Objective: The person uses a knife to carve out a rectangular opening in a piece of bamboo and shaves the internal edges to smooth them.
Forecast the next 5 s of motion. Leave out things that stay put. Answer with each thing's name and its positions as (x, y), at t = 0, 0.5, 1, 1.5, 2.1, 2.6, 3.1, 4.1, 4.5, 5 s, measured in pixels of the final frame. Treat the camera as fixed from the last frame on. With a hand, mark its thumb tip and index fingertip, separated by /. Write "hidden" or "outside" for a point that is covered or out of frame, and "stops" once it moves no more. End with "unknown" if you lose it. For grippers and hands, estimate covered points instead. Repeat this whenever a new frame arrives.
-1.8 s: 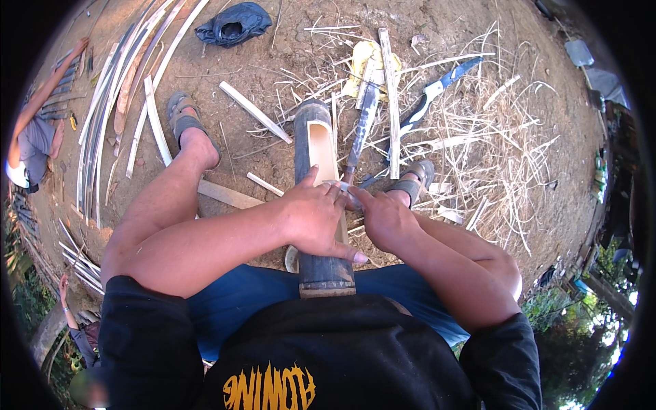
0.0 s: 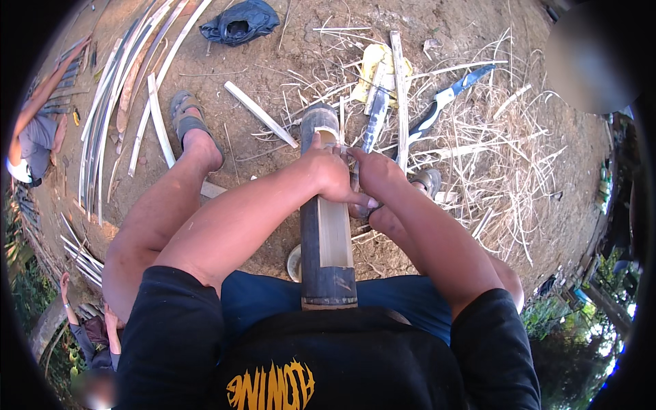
small carving knife: (346, 152) (366, 146) (382, 164) (378, 196) (355, 220) (348, 217) (345, 213) (348, 214) (345, 199) (349, 221)
right hand: (366, 172)/(353, 151) (374, 165)/(366, 143) (387, 179)/(382, 159) (389, 213)/(379, 189) (371, 251)/(366, 220) (367, 247)/(356, 217) (373, 245)/(357, 214) (373, 246)/(362, 215) (370, 232)/(358, 200) (377, 260)/(364, 222)

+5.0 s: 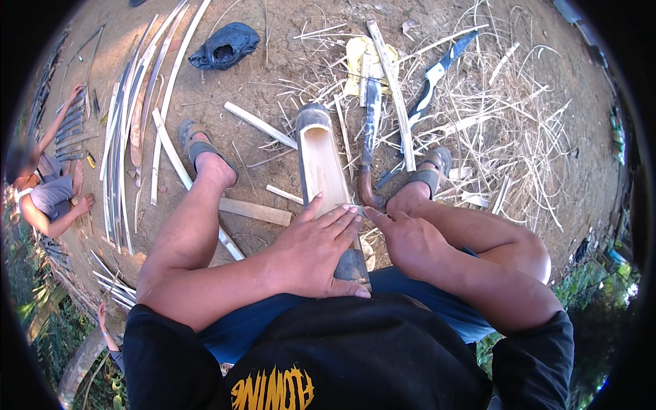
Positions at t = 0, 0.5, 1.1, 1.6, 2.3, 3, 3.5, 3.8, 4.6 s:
small carving knife: (360, 210) (356, 205) (355, 197) (352, 187) (348, 167) (341, 147) (339, 137) (338, 135) (365, 133)
right hand: (394, 244)/(375, 209) (390, 240)/(372, 206) (386, 229)/(367, 196) (382, 217)/(363, 185) (376, 195)/(357, 165) (373, 181)/(351, 145) (365, 157)/(346, 135) (368, 153)/(344, 134) (390, 142)/(373, 135)

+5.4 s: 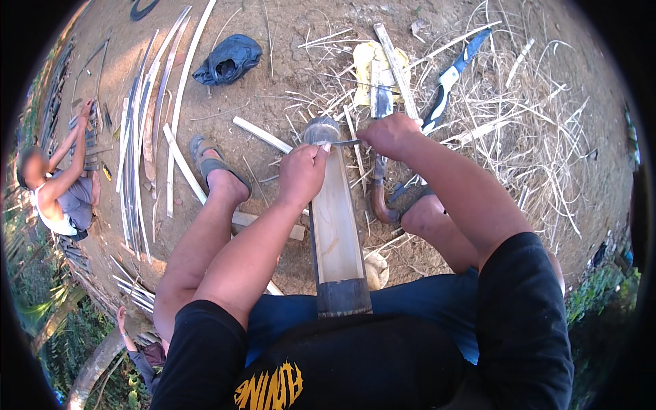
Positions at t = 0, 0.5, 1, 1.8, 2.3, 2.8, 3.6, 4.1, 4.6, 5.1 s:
bamboo tube with rectangular opening: (333, 213) (333, 214) (333, 213) (334, 212) (332, 213) (325, 191) (95, 181) (156, 162) (186, 85) (224, 43)
small carving knife: (351, 142) (351, 142) (349, 143) (359, 135) (395, 138) (402, 140) (489, 163) (496, 145) (497, 21) (473, 8)
left hand: (327, 148)/(320, 159) (324, 148)/(318, 162) (321, 145)/(318, 158) (294, 145)/(299, 152) (324, 171)/(328, 180) (309, 160)/(321, 157) unknown
right hand: (377, 143)/(365, 141) (373, 141)/(363, 141) (371, 142)/(366, 142) (380, 138)/(377, 136) (392, 155)/(403, 147) (392, 157)/(404, 159) (389, 250)/(399, 148) (271, 295)/(334, 71) (271, 148)/(338, 40) (314, 97)/(352, 12)

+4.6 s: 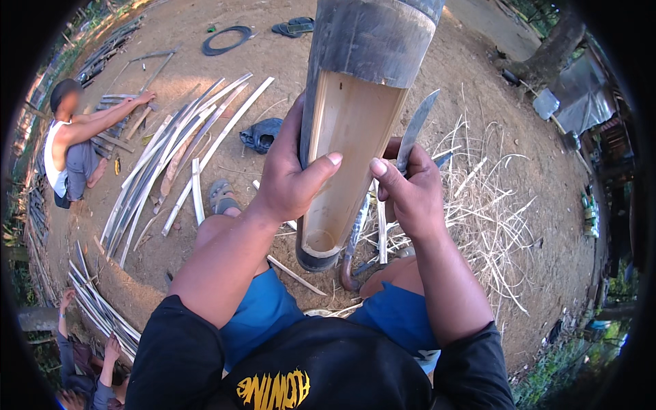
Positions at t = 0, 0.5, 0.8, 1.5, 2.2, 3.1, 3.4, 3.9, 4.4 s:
bamboo tube with rectangular opening: (348, 141) (351, 136) (352, 145) (324, 175) (315, 204) (318, 216) (320, 216) (334, 216) (333, 217)
small carving knife: (407, 147) (408, 143) (405, 140) (367, 165) (364, 246) (345, 239) (336, 238) stops
left hand: (333, 157)/(320, 94) (339, 143)/(325, 88) (344, 141)/(336, 93) (351, 123)/(322, 79) (323, 217)/(326, 146) (340, 214)/(361, 168) (348, 211)/(369, 167) (356, 214)/(378, 173) (357, 212)/(377, 174)
right hand: (369, 159)/(374, 148) (368, 158)/(377, 140) (364, 154)/(376, 136) (337, 187)/(349, 168) (380, 264)/(369, 250) (367, 259)/(348, 238) (358, 259)/(340, 236) stops

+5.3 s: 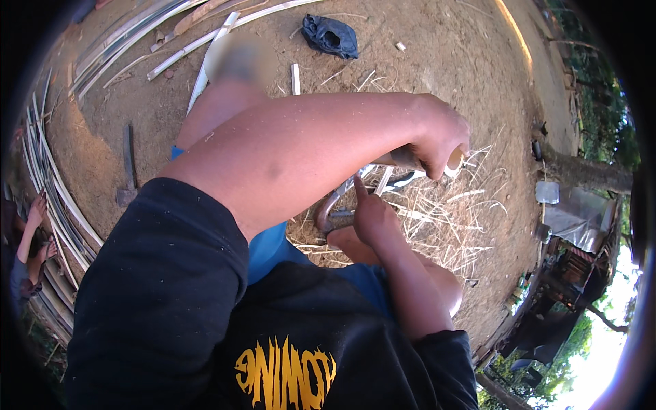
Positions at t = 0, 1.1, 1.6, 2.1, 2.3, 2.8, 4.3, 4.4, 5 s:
small carving knife: (357, 176) (363, 177) (359, 174) (361, 177) (360, 178) (354, 174) hidden hidden (320, 192)
left hand: (427, 175)/(456, 153) (432, 172)/(460, 154) (430, 175)/(460, 159) (431, 176)/(458, 157) (432, 174)/(458, 156) (430, 175)/(459, 157) (428, 172)/(456, 154) (427, 169)/(456, 152) (435, 163)/(461, 139)
right hand: (365, 208)/(360, 177) (370, 207)/(365, 176) (371, 207)/(362, 175) (369, 209)/(362, 179) (369, 207)/(362, 177) (366, 205)/(358, 173) (327, 187)/(322, 163) (328, 191)/(323, 166) (326, 210)/(321, 182)

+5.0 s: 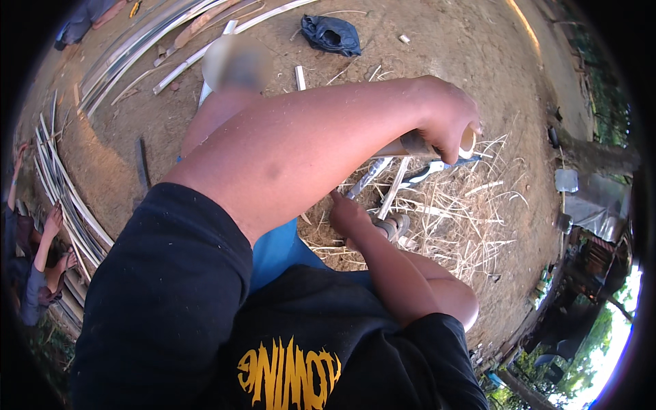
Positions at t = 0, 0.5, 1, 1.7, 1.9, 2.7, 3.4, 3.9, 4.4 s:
bamboo tube with rectangular opening: (400, 148) (402, 145) (412, 150) (409, 149) (410, 151) (412, 150) (424, 143) (418, 148) (416, 141)
small carving knife: (333, 193) (369, 181) (381, 174) (377, 174) hidden hidden hidden (386, 170) (387, 169)
left hand: (444, 157)/(469, 130) (446, 149)/(451, 113) (440, 157)/(452, 123) (437, 156)/(451, 121) (438, 157)/(450, 123) (435, 156)/(446, 124) (452, 136)/(445, 93) (457, 148)/(455, 95) (452, 146)/(447, 106)
right hand: (340, 211)/(333, 183) (384, 214)/(376, 186) (398, 205)/(386, 174) (392, 199)/(377, 168) (385, 196)/(369, 168) (357, 191)/(347, 169) (366, 212)/(354, 184) (400, 201)/(391, 174) (401, 198)/(392, 171)

